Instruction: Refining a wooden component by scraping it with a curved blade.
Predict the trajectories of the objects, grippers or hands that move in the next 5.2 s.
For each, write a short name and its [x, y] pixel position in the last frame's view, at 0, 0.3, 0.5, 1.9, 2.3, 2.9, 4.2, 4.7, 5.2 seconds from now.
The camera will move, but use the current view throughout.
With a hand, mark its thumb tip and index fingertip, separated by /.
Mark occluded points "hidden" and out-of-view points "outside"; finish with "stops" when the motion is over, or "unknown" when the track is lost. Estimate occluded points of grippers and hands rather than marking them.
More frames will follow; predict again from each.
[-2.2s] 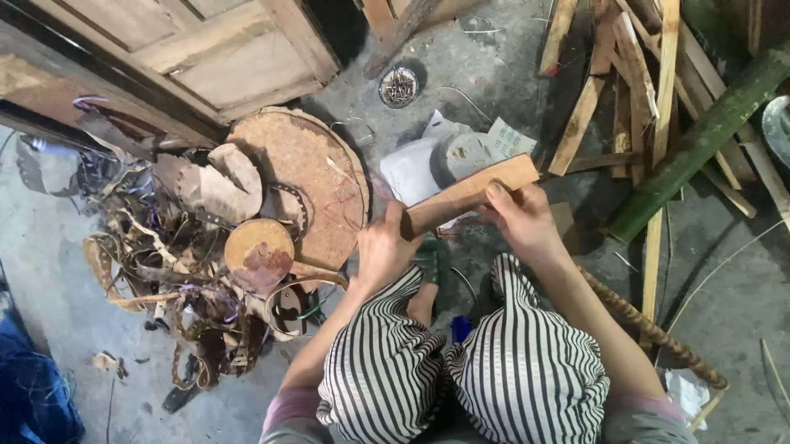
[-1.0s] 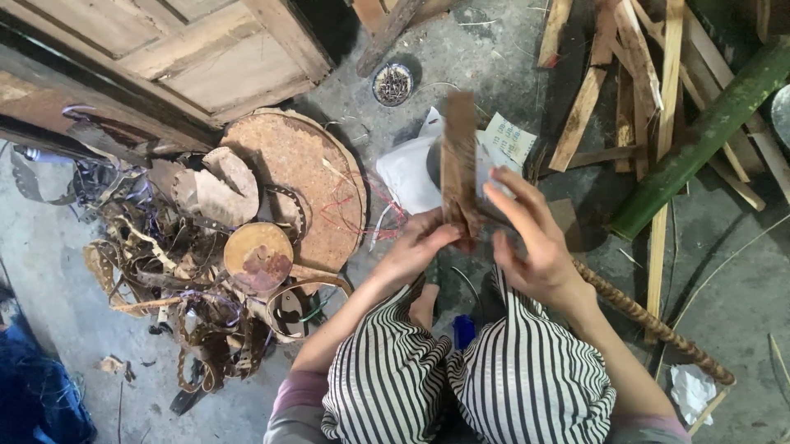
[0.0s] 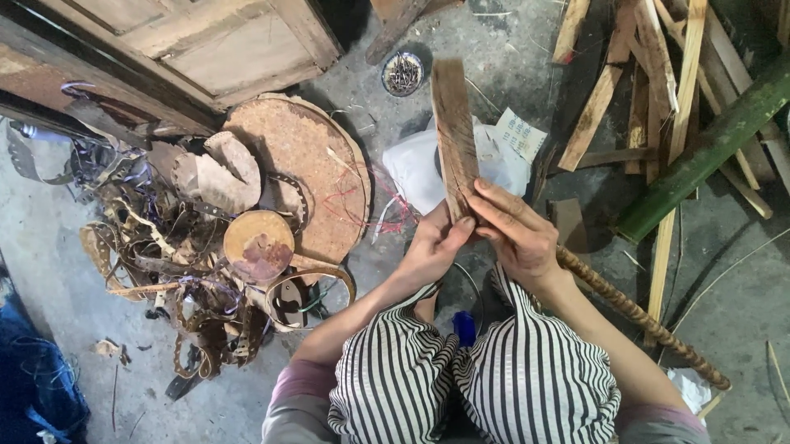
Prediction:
short flat wooden piece: [456, 142] [498, 141] [509, 157] [472, 179] [468, 168] [457, 165] [435, 164] [451, 168] [465, 180]
curved billhook with long handle: [562, 255] [562, 255] [562, 255] [562, 255] [562, 255] [562, 255] [564, 228] [570, 251] [568, 250]
left hand: [464, 215]/[484, 216] [471, 232]/[476, 224] [476, 237]/[465, 210] [476, 198]/[483, 175] [465, 193]/[468, 145] [464, 186]/[466, 156] [450, 177]/[439, 154] [466, 193]/[449, 153] [473, 206]/[476, 181]
right hand: [475, 225]/[469, 197] [503, 198]/[505, 163] [490, 194]/[483, 185] [470, 204]/[482, 160] [473, 216]/[476, 170] [469, 227]/[478, 177] [570, 238]/[551, 229] [591, 263]/[556, 222] [581, 256]/[555, 220]

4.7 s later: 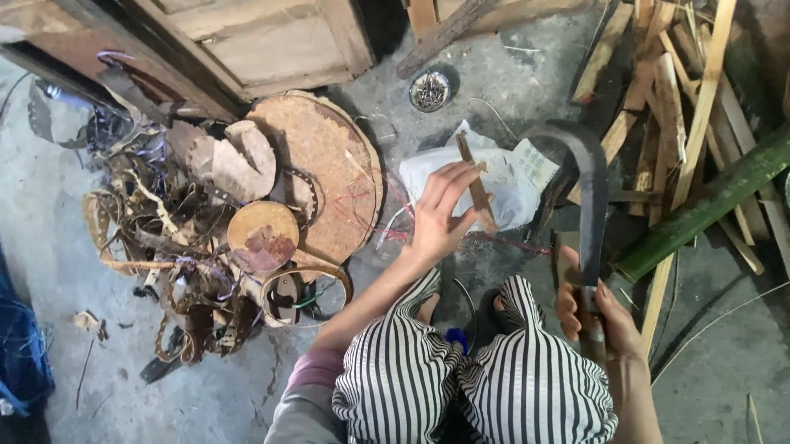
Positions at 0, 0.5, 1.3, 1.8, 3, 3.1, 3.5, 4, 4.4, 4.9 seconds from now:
short flat wooden piece: [476, 184] [492, 196] [480, 152] [496, 157] [499, 155] [498, 157] [499, 158] [497, 160] [490, 162] [487, 160]
curved billhook with long handle: [589, 274] [585, 273] [568, 256] [544, 246] [540, 239] [539, 240] [542, 240] [541, 238] stops
left hand: [487, 210]/[478, 170] [496, 221]/[503, 198] [487, 158]/[486, 130] [513, 168]/[494, 135] [510, 171]/[496, 140] [510, 172]/[495, 139] [509, 175]/[493, 144] [508, 179]/[490, 151] [499, 179]/[484, 150] [494, 179]/[478, 145]
right hand: [598, 291]/[566, 249] [588, 285]/[566, 247] [564, 275]/[559, 243] [539, 268]/[548, 245] [535, 258]/[541, 250] [534, 260]/[541, 252] [536, 258]/[547, 253] [534, 261]/[549, 253] stops

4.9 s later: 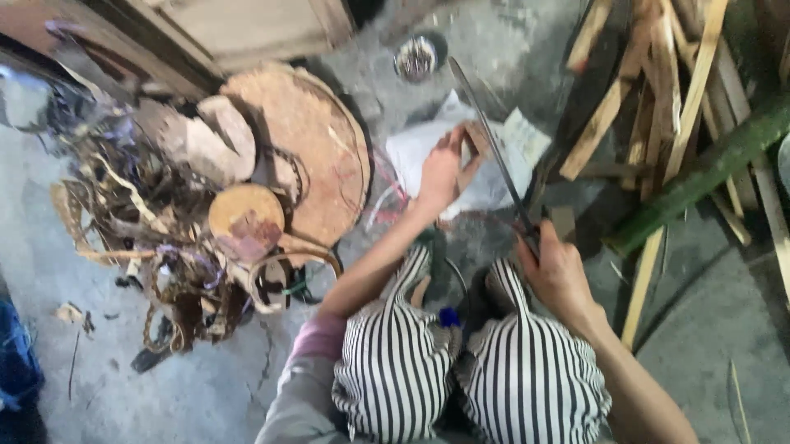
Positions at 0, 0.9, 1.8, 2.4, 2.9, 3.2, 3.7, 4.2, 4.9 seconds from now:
short flat wooden piece: [475, 139] [474, 139] [481, 133] [474, 132] [483, 123] [480, 131] [484, 132] [515, 86] [482, 137]
curved billhook with long handle: [523, 220] [518, 214] [525, 210] [521, 213] [531, 216] [524, 210] [528, 209] [552, 207] [524, 221]
left hand: [482, 159]/[465, 124] [428, 203]/[431, 185] [420, 202]/[423, 190] stops
right hand: [518, 244]/[533, 239] [514, 233]/[530, 228] [518, 231]/[537, 230] [503, 238]/[520, 233] [513, 234]/[529, 235] [514, 232]/[532, 227] [517, 232]/[536, 233] [529, 225]/[550, 227] [516, 244]/[531, 243]

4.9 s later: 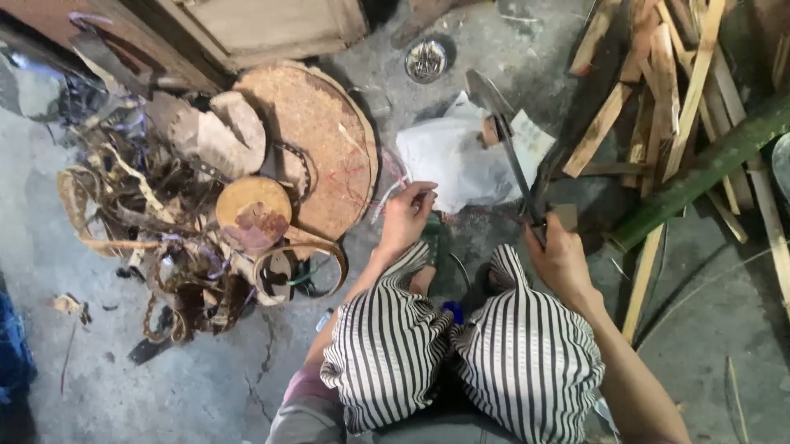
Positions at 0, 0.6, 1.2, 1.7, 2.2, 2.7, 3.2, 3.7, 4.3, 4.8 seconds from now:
short flat wooden piece: [492, 131] [494, 121] [467, 139] [489, 130] [511, 103] [529, 101] [505, 128] [487, 155] [504, 156] [486, 160]
curved billhook with long handle: [533, 212] [533, 206] [513, 220] [533, 209] [542, 202] [554, 207] [538, 214] [535, 240] [540, 241] [547, 247]
left hand: [430, 196]/[435, 187] [429, 198]/[434, 189] [429, 197]/[434, 188] [430, 196]/[435, 187] [431, 199]/[435, 190] [429, 198]/[435, 189] [429, 202]/[433, 193] [460, 179]/[441, 133] [479, 211]/[469, 206] [454, 214]/[450, 198]
right hand: [525, 234]/[540, 233] [521, 223]/[537, 226] [507, 232]/[527, 226] [525, 228]/[543, 227] [528, 224]/[544, 222] [538, 217]/[549, 216] [526, 232]/[538, 231] [521, 264]/[533, 268] [523, 262]/[526, 272] [525, 269]/[535, 265]

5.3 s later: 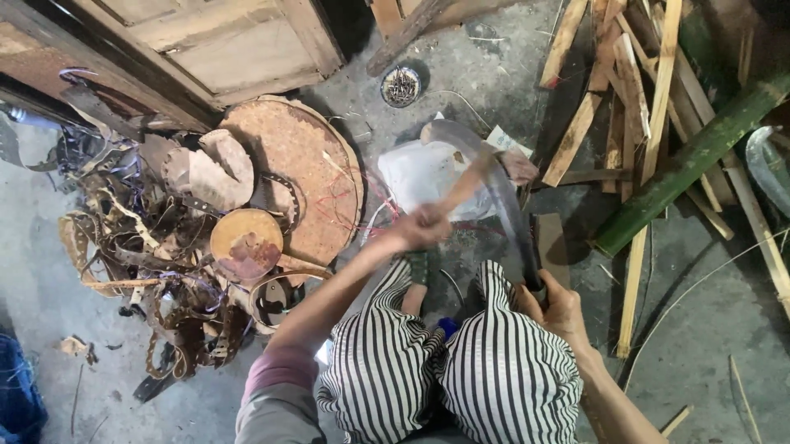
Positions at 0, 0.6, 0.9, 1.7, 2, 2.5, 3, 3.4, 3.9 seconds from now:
short flat wooden piece: [467, 185] [415, 232] [404, 236] [406, 229] [405, 233] [405, 247] [440, 211] [374, 178] [422, 179]
curved billhook with long handle: [530, 268] [533, 235] [489, 257] [489, 257] [489, 257] [489, 257] [489, 257] [493, 221] [478, 274]
left hand: [445, 229]/[443, 224] [352, 201]/[354, 209] [336, 186]/[339, 210] [415, 166]/[416, 152] [429, 183]/[433, 168] [455, 250]/[475, 226] [458, 239]/[448, 258] [411, 193]/[405, 213] [449, 212]/[445, 218]
right hand: [514, 288]/[518, 286] [533, 256]/[549, 243] [503, 267]/[464, 234] [426, 265]/[415, 252] [436, 272]/[432, 226] [427, 264]/[421, 260] [472, 194]/[490, 253] [506, 221]/[483, 215] [438, 220]/[429, 171]

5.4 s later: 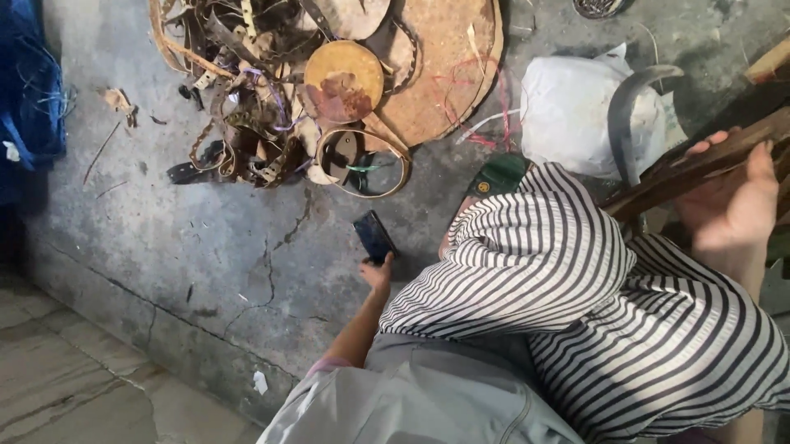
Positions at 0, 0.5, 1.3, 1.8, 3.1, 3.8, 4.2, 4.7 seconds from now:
short flat wooden piece: [704, 166] [690, 169] [680, 167] [690, 166] [667, 156] [727, 96] [735, 91] [680, 121]
smartphone: [374, 237] [375, 239] [367, 227] [374, 191] [380, 240] hidden hidden hidden
left hand: [392, 249]/[366, 254] [384, 257]/[370, 259] [386, 242]/[356, 234] [384, 215]/[353, 192] [395, 244]/[380, 243] [696, 112]/[731, 59] [735, 113]/[716, 117] [705, 97]/[699, 137]
right hand: [765, 144]/[738, 133] [763, 146]/[731, 134] [746, 141]/[719, 133] [748, 141]/[723, 131] [751, 134]/[713, 108] outside [789, 80]/[760, 76] [742, 77]/[713, 81]

